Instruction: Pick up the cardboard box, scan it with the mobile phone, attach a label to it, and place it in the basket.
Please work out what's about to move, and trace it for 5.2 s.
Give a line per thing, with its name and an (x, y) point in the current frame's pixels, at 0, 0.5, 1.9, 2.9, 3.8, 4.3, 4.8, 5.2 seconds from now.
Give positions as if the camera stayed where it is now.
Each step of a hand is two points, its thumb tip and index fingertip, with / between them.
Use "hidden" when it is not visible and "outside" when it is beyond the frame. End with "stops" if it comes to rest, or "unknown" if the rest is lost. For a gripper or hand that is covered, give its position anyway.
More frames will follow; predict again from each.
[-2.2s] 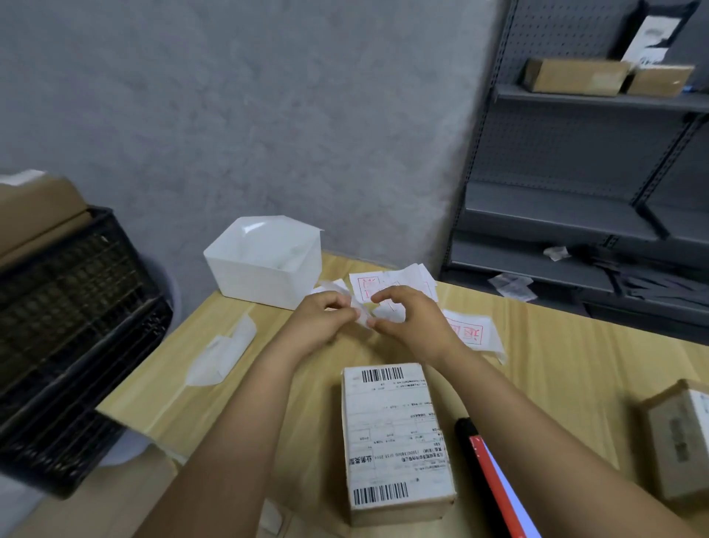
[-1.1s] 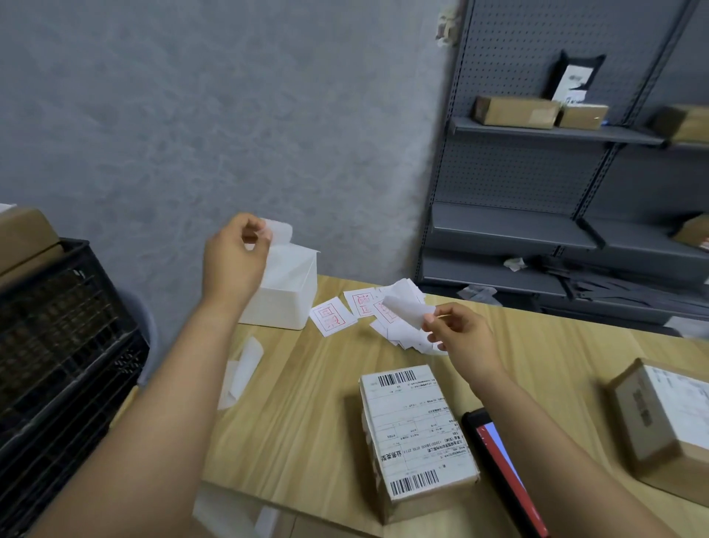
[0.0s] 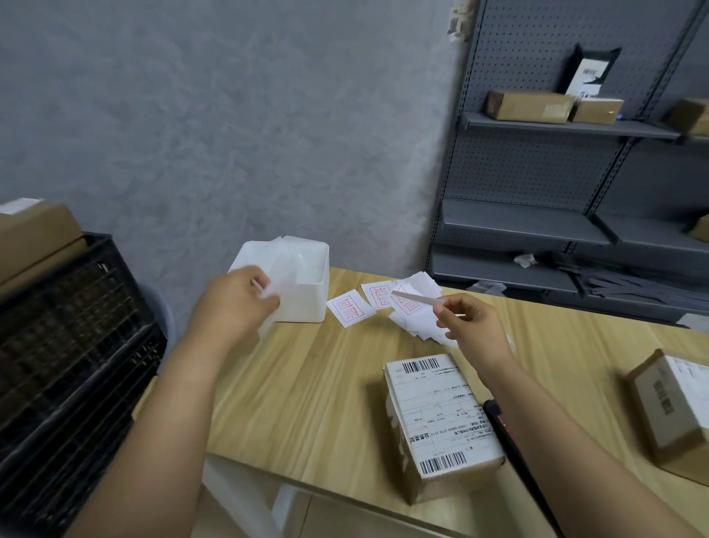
cardboard box with two-barcode shipping label: (441, 426) (441, 426) (441, 426) (441, 426) (424, 416) (207, 423) outside outside
white label with red stamp: (415, 297) (428, 309) (436, 401) (433, 413) (426, 407) (178, 424) outside outside
translucent label backing sheet: (274, 283) (297, 255) hidden hidden hidden hidden hidden hidden
left hand: (271, 297)/(266, 294) (300, 266)/(299, 252) (409, 381)/(398, 377) (388, 397)/(391, 360) (384, 392)/(395, 383) (147, 435)/(162, 408) outside outside
right hand: (437, 305)/(435, 309) (448, 313)/(448, 312) (452, 371)/(457, 356) (467, 398)/(458, 376) (454, 410)/(457, 387) (239, 410)/(238, 389) outside outside

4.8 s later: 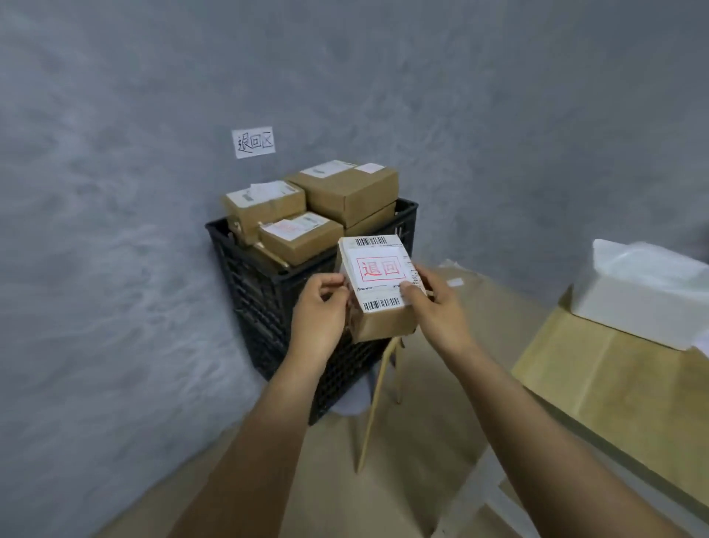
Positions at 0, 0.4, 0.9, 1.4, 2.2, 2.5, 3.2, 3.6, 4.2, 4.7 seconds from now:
cardboard box with two-barcode shipping label: (379, 286) (315, 213) (314, 194) (313, 194) hidden hidden hidden hidden hidden hidden
white label with red stamp: (378, 268) (314, 197) (309, 182) (311, 181) hidden hidden hidden hidden hidden hidden
left hand: (341, 282)/(345, 276) (298, 219)/(296, 210) (303, 204)/(293, 196) (325, 218)/(326, 213) (689, 342)/(698, 321) outside outside outside outside outside
right hand: (403, 283)/(401, 266) (339, 209)/(343, 199) (327, 190)/(332, 182) (354, 217)/(362, 201) outside outside outside outside outside outside

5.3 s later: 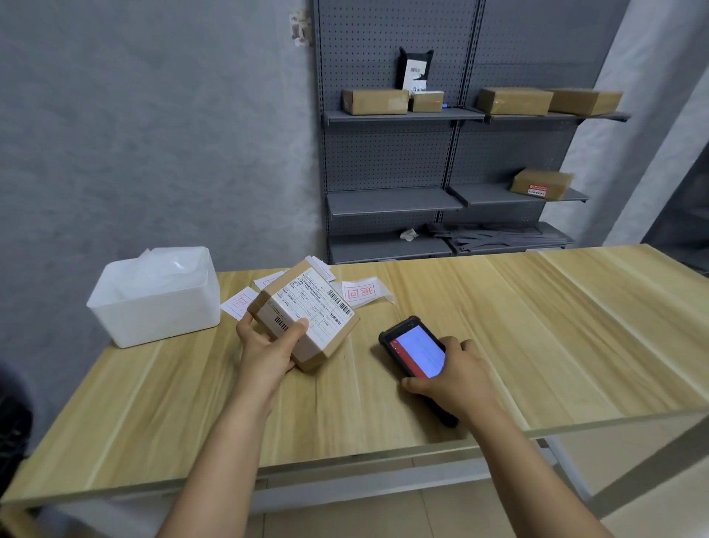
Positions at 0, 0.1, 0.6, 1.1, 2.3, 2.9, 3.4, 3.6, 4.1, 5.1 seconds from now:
brown cardboard box with white shipping label: (304, 314) (306, 314) (307, 316) (306, 316) (321, 356) (326, 362) stops
black mobile phone scanner: (423, 366) (420, 356) (418, 376) (424, 385) (407, 371) stops
white label with red stamp: (361, 292) (361, 292) (361, 292) (361, 292) (361, 292) (361, 292) (368, 286) (332, 266) (294, 274) (312, 251)
translucent label backing sheet: hidden hidden hidden hidden hidden hidden (365, 301) (327, 282) (293, 291) (166, 254)
left hand: (303, 321)/(256, 303) (308, 322)/(258, 300) (312, 327)/(259, 303) (311, 327)/(258, 305) (290, 333)/(292, 337) (285, 284)/(290, 283) (293, 271)/(299, 271) (301, 247)/(312, 263) (288, 233)/(296, 247) (131, 240)/(135, 234)
right hand: (402, 379)/(437, 344) (396, 363)/(424, 339) (397, 377)/(413, 370) (404, 384)/(419, 385) (332, 335)/(338, 319) (383, 304)/(383, 280) (390, 269)/(378, 259) (355, 246)/(342, 235) (299, 243)/(288, 238) (327, 242)/(332, 234)

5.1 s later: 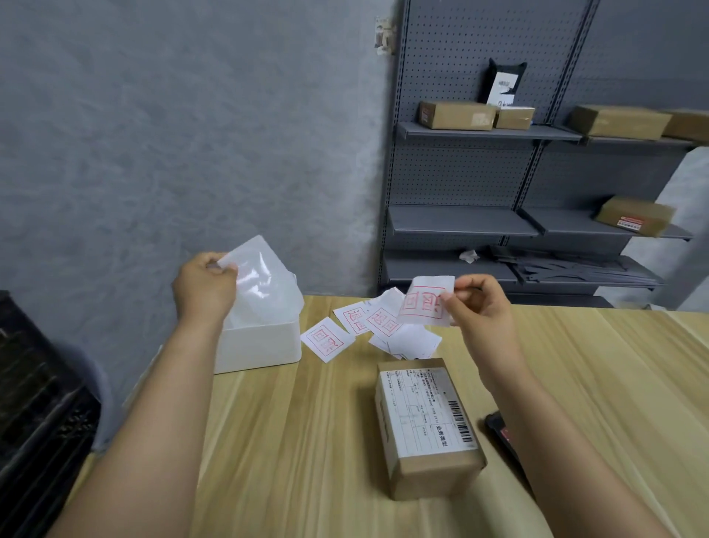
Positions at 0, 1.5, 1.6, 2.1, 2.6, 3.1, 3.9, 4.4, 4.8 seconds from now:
brown cardboard box with white shipping label: (428, 427) (428, 427) (428, 427) (428, 427) (428, 427) (428, 427) (428, 427) (393, 413) (206, 459)
white label with red stamp: (425, 302) (418, 372) (417, 373) (410, 377) (414, 379) (415, 384) (415, 387) (379, 376) (175, 419)
translucent label backing sheet: (258, 282) (243, 303) stops
left hand: (228, 265)/(230, 258) (396, 361)/(387, 358) (395, 358)/(382, 364) (384, 376)/(378, 372) (398, 382)/(390, 374) (397, 374)/(392, 358) (402, 392)/(398, 358) (374, 402)/(366, 380) (163, 461)/(153, 430)
right hand: (444, 293)/(453, 286) (437, 361)/(436, 339) (432, 358)/(427, 335) (418, 351)/(408, 341) (414, 360)/(408, 344) (437, 352)/(421, 343) (421, 403)/(430, 364) (412, 402)/(413, 380) (207, 453)/(221, 418)

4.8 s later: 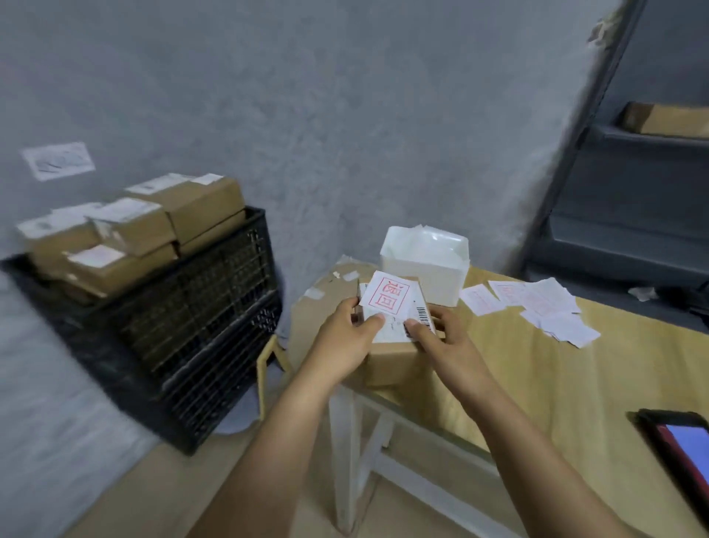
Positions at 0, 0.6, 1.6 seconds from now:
brown cardboard box with white shipping label: (395, 331) (140, 292) (86, 246)
white label with red stamp: (388, 295) (111, 260) (57, 223)
left hand: (381, 313)/(372, 298) (104, 275)/(92, 268) (59, 229)/(41, 232)
right hand: (411, 316)/(418, 303) (133, 273)/(154, 261) (79, 220)/(92, 206)

